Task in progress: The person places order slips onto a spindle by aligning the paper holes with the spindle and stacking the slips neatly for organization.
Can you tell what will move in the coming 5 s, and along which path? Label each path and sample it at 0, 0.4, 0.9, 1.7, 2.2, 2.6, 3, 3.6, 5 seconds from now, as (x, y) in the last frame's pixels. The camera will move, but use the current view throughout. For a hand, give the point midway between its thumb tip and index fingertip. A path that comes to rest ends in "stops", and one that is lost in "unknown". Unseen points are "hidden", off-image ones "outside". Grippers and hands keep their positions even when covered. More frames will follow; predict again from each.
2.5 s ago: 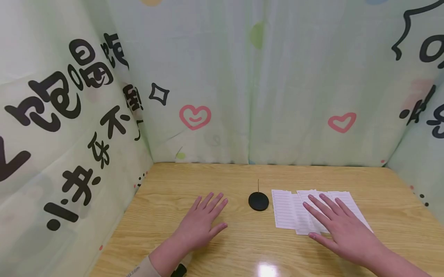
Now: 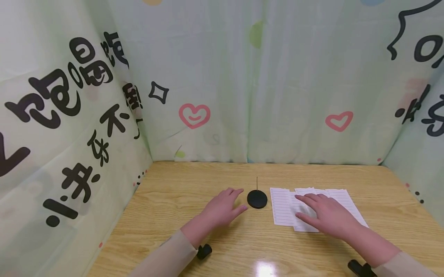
left hand: (250, 197) (254, 196) (257, 195) stops
right hand: (299, 204) (296, 202) (295, 198) (292, 196) (290, 195) (290, 195) (290, 195) (288, 194) (291, 185)

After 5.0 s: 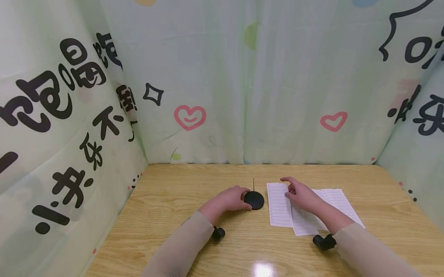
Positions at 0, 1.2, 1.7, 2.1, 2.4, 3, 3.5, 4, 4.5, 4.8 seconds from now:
white lined order slip: (280, 205) (276, 199) (272, 200) (270, 200) (269, 198) (266, 197) stops
left hand: (256, 198) (256, 198) (256, 198) (253, 196) (252, 191) (254, 179) (258, 175) stops
right hand: (287, 185) (286, 180) (282, 180) (279, 180) (278, 180) (275, 179) stops

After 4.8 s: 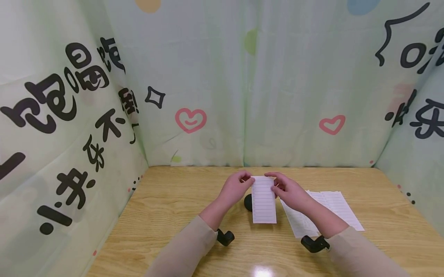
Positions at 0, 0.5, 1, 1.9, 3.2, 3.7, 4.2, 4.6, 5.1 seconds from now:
white lined order slip: (264, 200) (264, 200) (265, 200) (265, 204) (266, 218) stops
left hand: (259, 177) (259, 178) (258, 178) (258, 182) (257, 197) (257, 200) stops
right hand: (273, 180) (273, 179) (273, 178) (272, 183) (271, 197) (271, 200) (274, 199) (284, 198) (304, 197)

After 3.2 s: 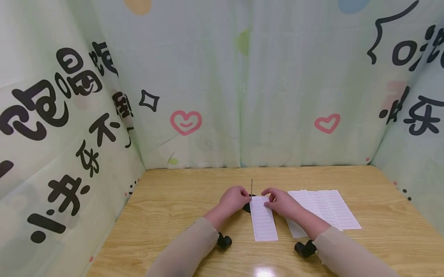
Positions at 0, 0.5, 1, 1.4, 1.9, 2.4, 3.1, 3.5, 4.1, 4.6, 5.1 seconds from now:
white lined order slip: (300, 197) (300, 197) (300, 197) (300, 197) (300, 197) (300, 197) (300, 197) (300, 197) (300, 197) (303, 208) (304, 208)
right hand: (268, 198) (268, 200) (271, 200) (281, 198) (301, 196) (309, 195) stops

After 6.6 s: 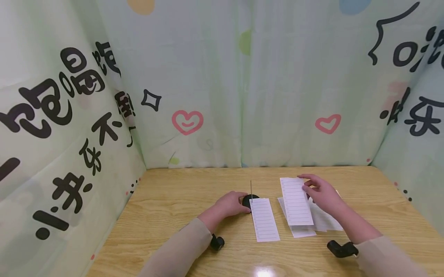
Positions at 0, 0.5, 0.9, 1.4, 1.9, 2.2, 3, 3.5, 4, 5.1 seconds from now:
white lined order slip: (296, 202) (280, 199) (274, 199) (271, 200) (268, 200) (266, 200) (264, 200) stops
left hand: (254, 201) (254, 201) (254, 201) (253, 200) (250, 190) (251, 182) (257, 179) stops
right hand: (304, 181) (288, 178) (283, 178) (281, 178) (276, 178) (275, 178) (273, 178) stops

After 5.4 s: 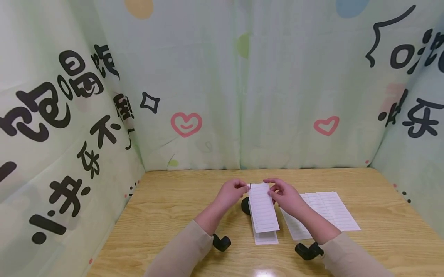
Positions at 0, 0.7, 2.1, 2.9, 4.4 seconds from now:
white lined order slip: (263, 207) (263, 216) (263, 222) stops
left hand: (254, 187) (255, 195) (254, 203) (252, 202) unknown
right hand: (271, 185) (270, 194) (271, 203) (284, 202) (331, 196)

